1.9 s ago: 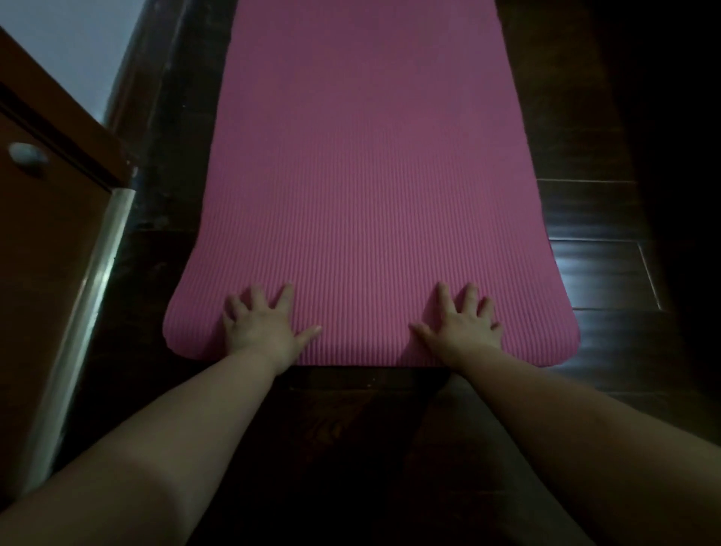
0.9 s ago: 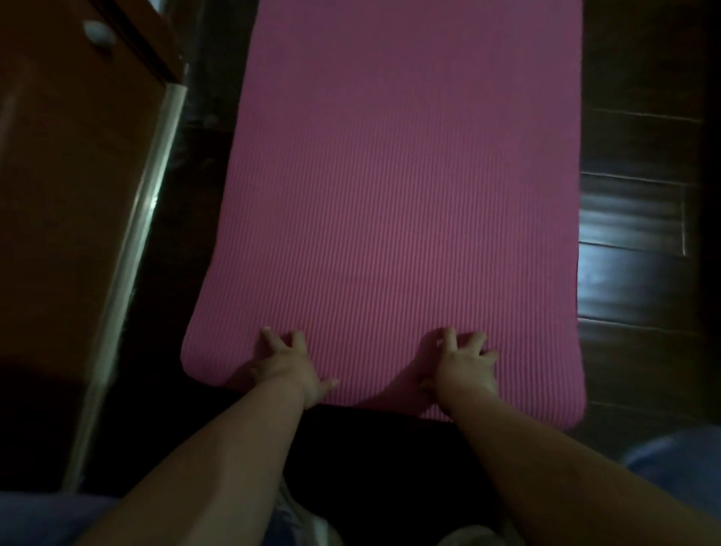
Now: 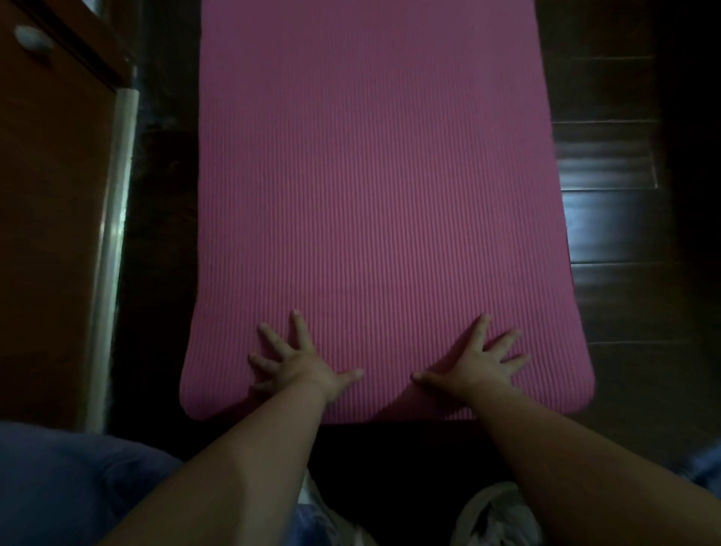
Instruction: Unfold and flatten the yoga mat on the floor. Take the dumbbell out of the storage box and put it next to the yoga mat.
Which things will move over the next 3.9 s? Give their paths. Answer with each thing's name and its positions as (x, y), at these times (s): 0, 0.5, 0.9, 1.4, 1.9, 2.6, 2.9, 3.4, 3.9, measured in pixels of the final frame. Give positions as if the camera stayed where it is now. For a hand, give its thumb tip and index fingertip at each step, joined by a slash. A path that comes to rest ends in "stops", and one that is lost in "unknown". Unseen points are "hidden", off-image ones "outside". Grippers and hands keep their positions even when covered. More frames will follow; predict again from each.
pink yoga mat: (381, 191) (373, 175) (375, 183) (372, 163) hidden hidden hidden hidden hidden
left hand: (364, 369)/(291, 308) (366, 346)/(292, 294) (363, 287)/(314, 215) (353, 290)/(316, 217) unknown
right hand: (415, 370)/(492, 310) (415, 350)/(483, 295) (411, 294)/(467, 228) (415, 294)/(469, 227) unknown

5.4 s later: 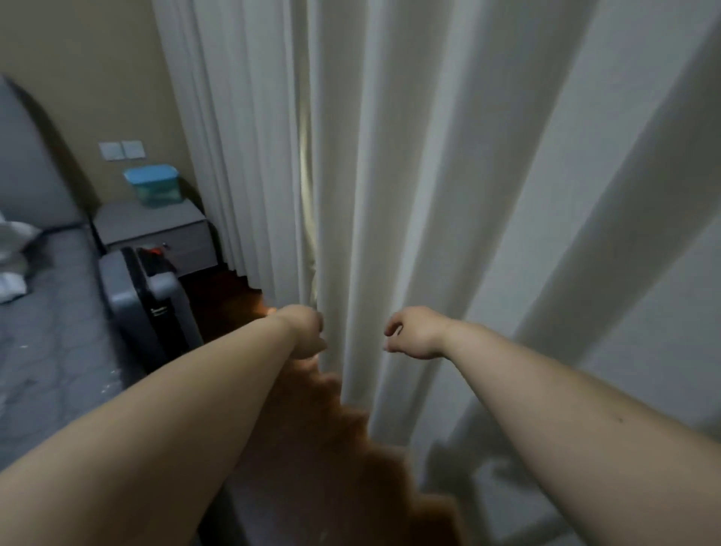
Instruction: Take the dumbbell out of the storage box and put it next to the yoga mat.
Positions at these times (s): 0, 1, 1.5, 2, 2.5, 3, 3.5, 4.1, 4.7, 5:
left hand: (326, 341)/(319, 329) (167, 173)/(163, 179) (133, 156)/(125, 159) (126, 150)/(120, 153) (129, 166)/(123, 170) (128, 175)/(126, 179) (149, 170)/(135, 166) (157, 175)/(140, 167) (151, 168)/(128, 161) (145, 173)/(122, 170)
right hand: (380, 344)/(385, 336) (200, 175)/(203, 177) (160, 151)/(162, 154) (151, 146)/(150, 148) (148, 164)/(144, 162) (148, 182)/(139, 172) (155, 171)/(154, 163) (179, 170)/(179, 165) (163, 161)/(169, 155) (162, 167)/(168, 162)

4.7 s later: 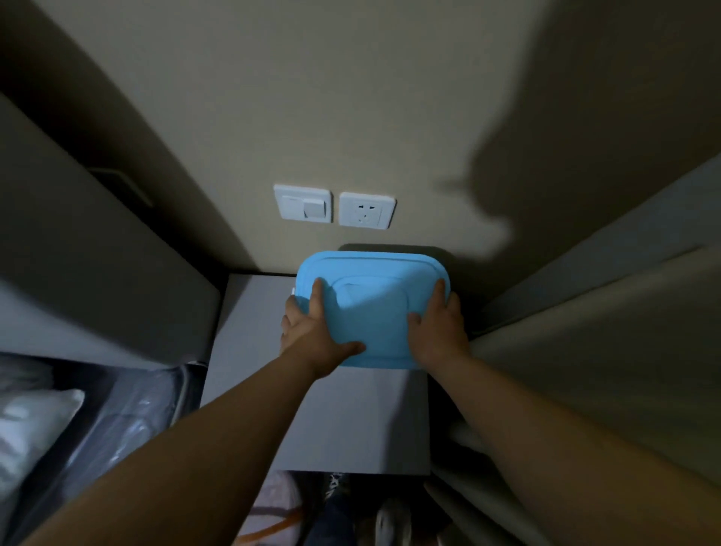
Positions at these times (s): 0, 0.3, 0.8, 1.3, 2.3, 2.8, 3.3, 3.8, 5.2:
blue storage box lid: (372, 308) (348, 386) (366, 420) stops
mint green dumbbell: hidden (374, 308) (374, 308) (374, 308) (371, 303) (292, 308) (226, 420) (242, 417) (233, 419)
mint green dumbbell: hidden hidden (369, 323) (369, 323) (369, 323) (369, 323) (369, 323) (369, 323) (363, 288)
left hand: (363, 344)/(316, 275) (327, 415)/(272, 355) (333, 434)/(313, 396) (327, 352)/(291, 310) (340, 339)/(299, 290) (290, 283)/(288, 304) (220, 386)/(217, 401) (242, 402)/(227, 408) (348, 323)/(301, 285)
right hand: (411, 309)/(443, 276) (391, 384)/(422, 341) (396, 423)/(423, 388) (378, 352)/(373, 335) (370, 313)/(366, 296) (291, 321)/(292, 304) (297, 346)/(281, 321) (311, 347)/(286, 323) (353, 296)/(356, 278)

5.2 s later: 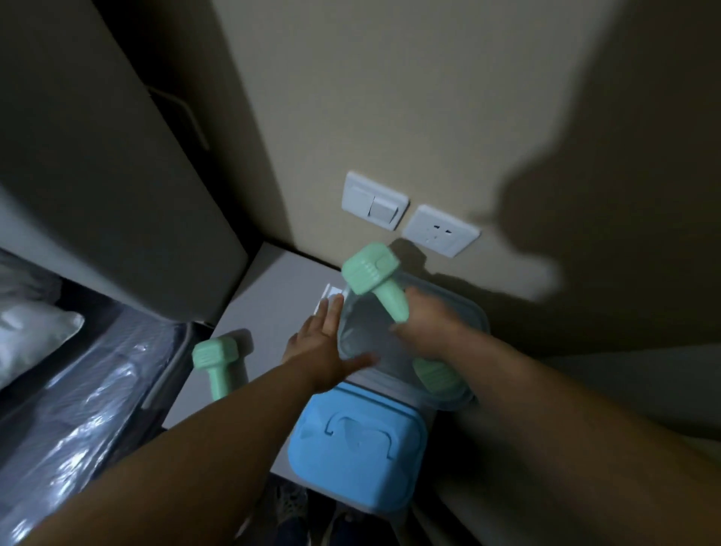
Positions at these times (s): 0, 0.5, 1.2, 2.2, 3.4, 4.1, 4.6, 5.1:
blue storage box lid: (358, 447) (358, 447) (358, 447) (362, 446) (405, 334) stops
mint green dumbbell: (406, 317) (260, 357) (272, 361) stops
left hand: (377, 351)/(338, 288) (254, 313)/(261, 335) (277, 356)/(267, 350) (332, 452)/(304, 410) (360, 323)/(334, 291) (360, 327)/(323, 286) (359, 328)/(320, 303) (346, 335)/(312, 301)
right hand: (392, 323)/(400, 301) (278, 353)/(289, 323) (335, 363)/(326, 314) (380, 479)/(414, 438) (439, 363)/(481, 342) (430, 370)/(496, 356) (431, 370)/(473, 358) (435, 368)/(474, 344)

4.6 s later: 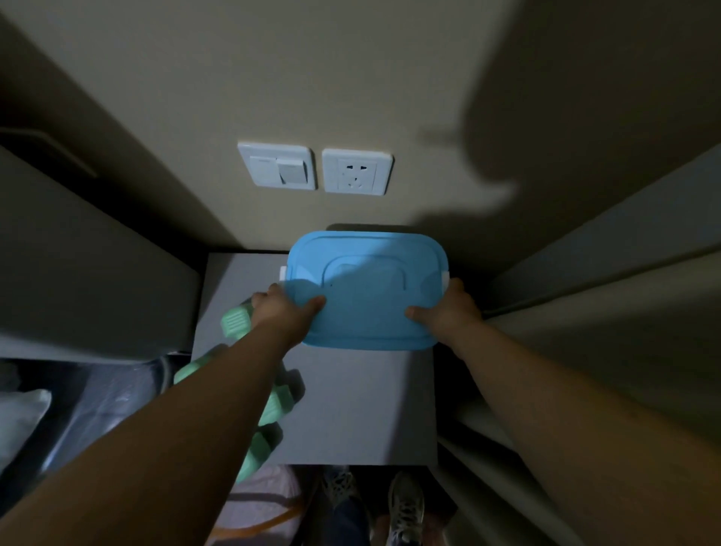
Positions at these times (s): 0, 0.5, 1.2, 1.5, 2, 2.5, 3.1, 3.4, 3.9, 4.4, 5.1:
mint green dumbbell: (223, 417) (223, 417) (228, 415) (194, 456) hidden hidden hidden hidden hidden hidden hidden
mint green dumbbell: (256, 364) (256, 364) (260, 361) (253, 393) hidden hidden hidden hidden hidden hidden hidden
left hand: (321, 297)/(277, 289) (308, 308)/(266, 289) (235, 399)/(215, 405) (202, 437)/(191, 441) unknown
right hand: (404, 311)/(442, 286) (405, 307)/(435, 270) (242, 371)/(261, 341) (237, 408)/(243, 393) unknown

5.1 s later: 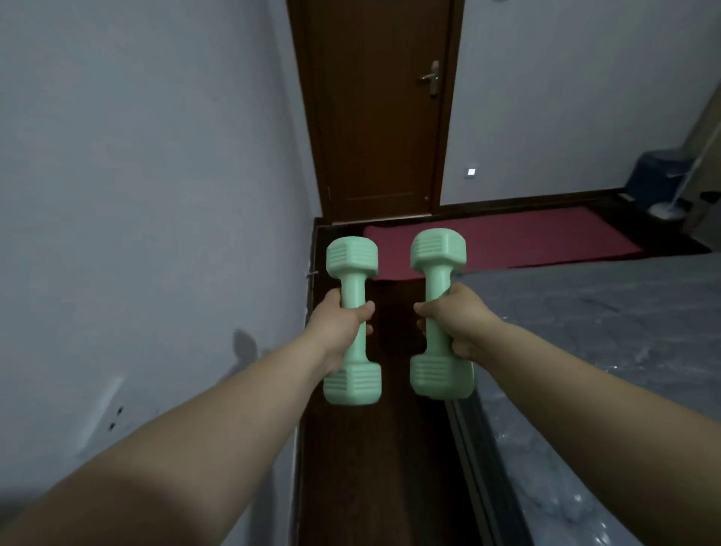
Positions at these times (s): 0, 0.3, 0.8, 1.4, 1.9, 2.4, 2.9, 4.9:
mint green dumbbell: (353, 321) (354, 233) (397, 158) (459, 123) (547, 117) (626, 113) (687, 124) (685, 157)
mint green dumbbell: (439, 314) (414, 224) (439, 164) (491, 130) (579, 127) (663, 124) outside (699, 164)
left hand: (371, 304)/(362, 296) (365, 213)/(360, 210) (406, 144)/(404, 144) (467, 114)/(466, 115) (558, 112)/(557, 113) (637, 109)/(637, 109) (697, 121)/(695, 123) (697, 161)/(693, 165)
right hand: (414, 307)/(426, 295) (393, 211)/(402, 206) (423, 151)/(431, 149) (481, 120)/(488, 120) (572, 118)/(580, 118) (655, 115)/(663, 116) (720, 127)/outside (719, 157)/(717, 163)

